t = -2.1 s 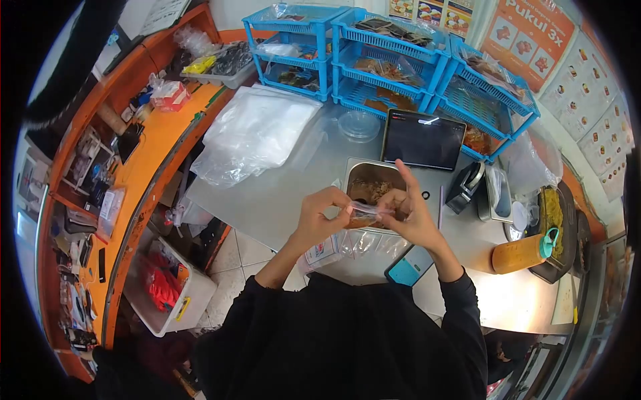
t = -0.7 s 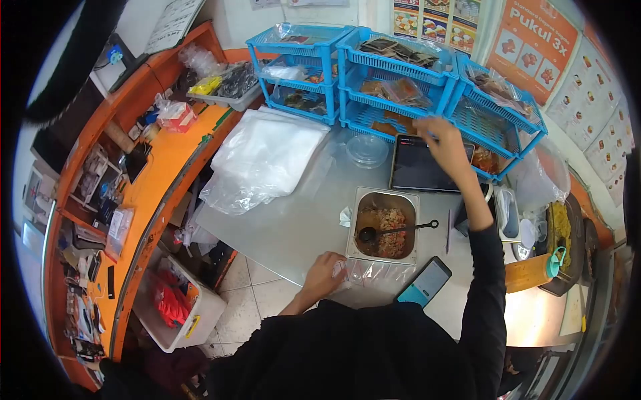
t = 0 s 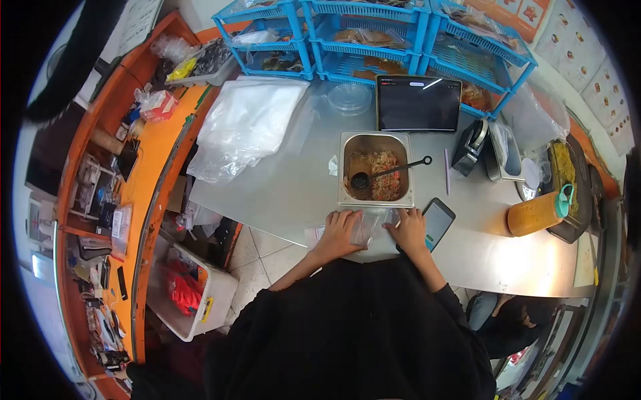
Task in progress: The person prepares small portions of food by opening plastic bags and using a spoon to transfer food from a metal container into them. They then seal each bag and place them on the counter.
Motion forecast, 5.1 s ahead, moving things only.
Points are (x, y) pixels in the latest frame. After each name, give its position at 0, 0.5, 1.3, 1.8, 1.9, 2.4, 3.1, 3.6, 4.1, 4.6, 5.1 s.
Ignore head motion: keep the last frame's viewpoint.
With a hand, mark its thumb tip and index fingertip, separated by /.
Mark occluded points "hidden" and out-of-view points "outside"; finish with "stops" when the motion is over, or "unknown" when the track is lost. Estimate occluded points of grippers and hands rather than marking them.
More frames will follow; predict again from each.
small clear zip bag: (375, 228) (378, 229) (376, 225) (377, 223) (377, 223) (376, 226) (362, 221) (373, 218) (379, 217) (386, 175) (380, 184)
left hand: (365, 248)/(358, 213) (376, 248)/(368, 226) (374, 234)/(371, 233) (373, 236)/(373, 232) (372, 233)/(374, 229) (373, 225)/(374, 219) (365, 205)/(353, 216) (356, 201)/(359, 214) (347, 209)/(371, 174) (379, 189)/(383, 166) (374, 183)/(375, 175)
right hand: (392, 219)/(397, 208) (392, 237)/(393, 225) (374, 240)/(380, 233) (383, 235)/(384, 236) (377, 237)/(381, 237) (376, 232)/(383, 235) (377, 212)/(380, 208) (398, 210)/(388, 207) (399, 229)/(374, 168) (391, 194)/(396, 189) (385, 194)/(389, 192)

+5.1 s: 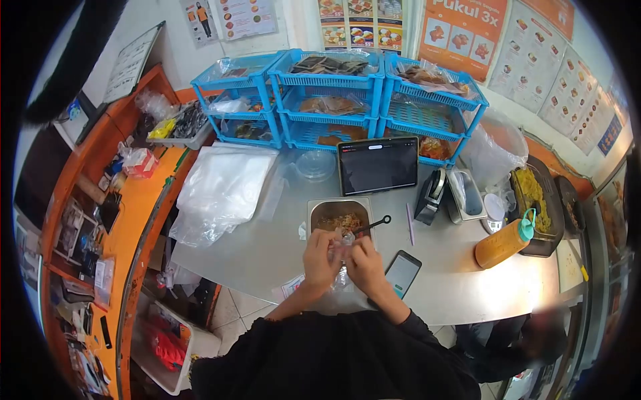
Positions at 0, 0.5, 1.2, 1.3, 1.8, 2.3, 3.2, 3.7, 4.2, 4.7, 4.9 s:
small clear zip bag: (343, 247) (351, 250) (347, 266) (348, 272) (344, 275) (295, 270) (309, 276) (309, 277) (308, 278) (299, 271) (298, 272)
black long-handled spoon: (365, 228) (365, 228) (365, 228) (365, 228) (365, 228) (351, 234) (338, 245) (340, 248) (357, 241) (342, 251) (339, 256)
left hand: (338, 246)/(337, 239) (336, 256)/(346, 249) (339, 274)/(347, 251) (341, 280)/(352, 259) (341, 284)/(345, 265) (308, 272)/(292, 255) (321, 282)/(309, 261) (321, 282)/(311, 261) (320, 283)/(311, 263) (314, 277)/(300, 258) (310, 275)/(297, 258)
right hand: (348, 255)/(351, 253) (356, 252)/(358, 251) (341, 285)/(348, 271) (332, 292)/(340, 272) (325, 307)/(333, 289) (373, 230)/(373, 225) (361, 239)/(351, 234) (363, 236)/(356, 236) (375, 236)/(374, 234) (369, 249)/(361, 245) (367, 258)/(356, 254)

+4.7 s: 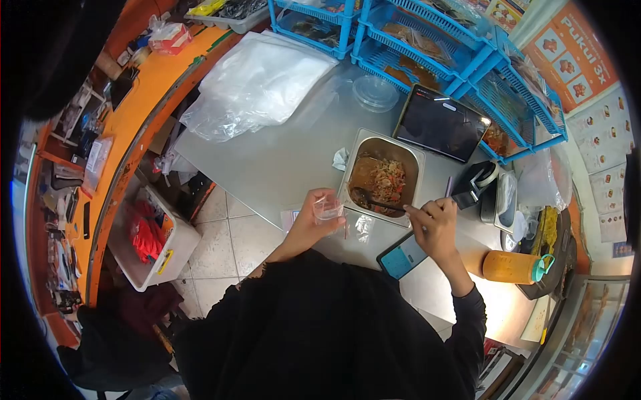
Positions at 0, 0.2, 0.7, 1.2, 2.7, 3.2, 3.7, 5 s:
small clear zip bag: (327, 208) (326, 209) (320, 197) (325, 193) (375, 178) (375, 186) (376, 190) (382, 192)
black long-handled spoon: (385, 205) (380, 209) (387, 204) (406, 208) (428, 195) (422, 186) (423, 191) (439, 200)
left hand: (343, 222)/(333, 193) (339, 217)/(329, 191) (330, 202)/(323, 180) (330, 201)/(325, 191) (376, 192)/(384, 149) (382, 200)/(384, 141) (383, 211)/(388, 154) (379, 201)/(384, 175)
right hand: (414, 215)/(409, 208) (408, 224)/(401, 216) (411, 214)/(411, 207) (422, 217)/(422, 213) (458, 203)/(453, 201) (447, 185)/(446, 179) (443, 186)/(442, 180) (466, 197)/(462, 189)

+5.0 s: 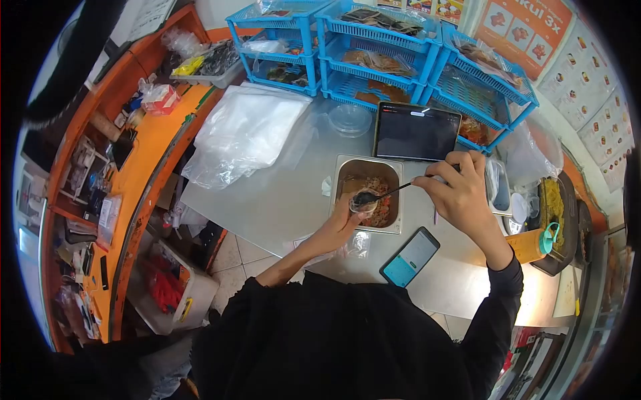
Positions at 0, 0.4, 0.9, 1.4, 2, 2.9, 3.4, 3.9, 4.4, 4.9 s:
small clear zip bag: (363, 205) (355, 202) (351, 198) (346, 201) (357, 208) (361, 220) (350, 241) (360, 246) (360, 228) (358, 236)
black long-handled spoon: (390, 192) (386, 192) (386, 191) (400, 189) (388, 196) (369, 207) stops
left hand: (362, 213)/(362, 190) (360, 214)/(360, 185) (356, 208)/(353, 188) (346, 212)/(351, 190) (353, 212)/(358, 191) (353, 221)/(352, 193) (350, 243)/(358, 218) (360, 248)/(361, 242) (347, 223)/(353, 219) (346, 231)/(343, 230)
right hand: (431, 187)/(422, 180) (426, 196)/(415, 187) (433, 198)/(421, 188) (424, 190)/(422, 188) (375, 208)/(369, 207) (370, 221)/(372, 216) (374, 231)/(376, 230) (362, 235)/(367, 231) (377, 235)/(376, 213) (372, 242)/(385, 195)

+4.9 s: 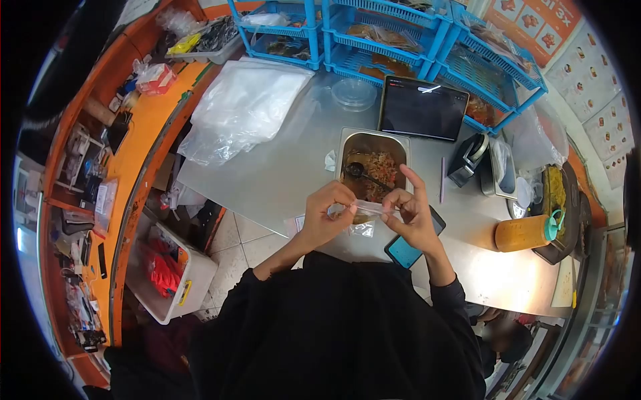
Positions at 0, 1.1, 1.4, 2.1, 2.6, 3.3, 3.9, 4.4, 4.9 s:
small clear zip bag: (368, 212) (400, 57) (393, 25) hidden hidden hidden hidden hidden hidden
small clear zip bag: hidden hidden hidden (353, 224) (360, 226) (364, 222) (355, 267) (362, 242) (375, 199)
left hand: (354, 207)/(352, 205) (391, 53)/(386, 49) (375, 86)/(377, 70) (344, 240)/(345, 207) (337, 254)/(339, 231) (286, 303)/(290, 295) (335, 270)/(340, 266) (355, 257)/(355, 252) (347, 214)/(349, 204)
right hand: (381, 219)/(396, 170) (422, 202)/(452, 163) (422, 216)/(439, 187) (363, 231)/(368, 215) (366, 227)/(370, 224) (361, 221)/(375, 208) (362, 275)/(375, 261) (368, 259)/(368, 261) (351, 214)/(358, 220)

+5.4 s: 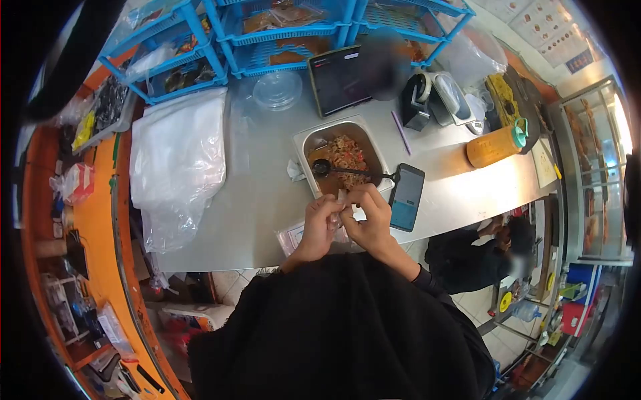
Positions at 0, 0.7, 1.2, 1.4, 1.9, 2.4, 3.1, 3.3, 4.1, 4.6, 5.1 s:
small clear zip bag: (340, 211) (343, 201) (349, 182) (350, 158) (350, 173) (355, 190) (327, 184) (288, 181) (334, 226) (334, 224) (323, 217)
black long-handled spoon: (355, 172) (355, 172) (355, 172) (355, 172) (355, 172) (355, 172) (355, 172) (351, 172) (358, 150) (349, 165) (362, 157)
left hand: (328, 201)/(328, 211) (331, 199)/(335, 204) (350, 203)/(339, 159) (336, 163)/(337, 152) (339, 185)/(344, 180) (349, 204)/(364, 180) (330, 194)/(329, 168) (308, 189)/(298, 165) (343, 240)/(350, 216) (344, 239)/(350, 215) (334, 230)/(337, 206)
right hand: (345, 206)/(349, 207) (365, 201)/(351, 194) (352, 182)/(357, 171) (358, 179)/(360, 174) (353, 185)/(353, 177) (365, 183)/(372, 163) (334, 221)/(336, 191) (380, 180)/(379, 167) (382, 156)/(375, 145) (372, 166)/(361, 160) (384, 162)/(375, 152)

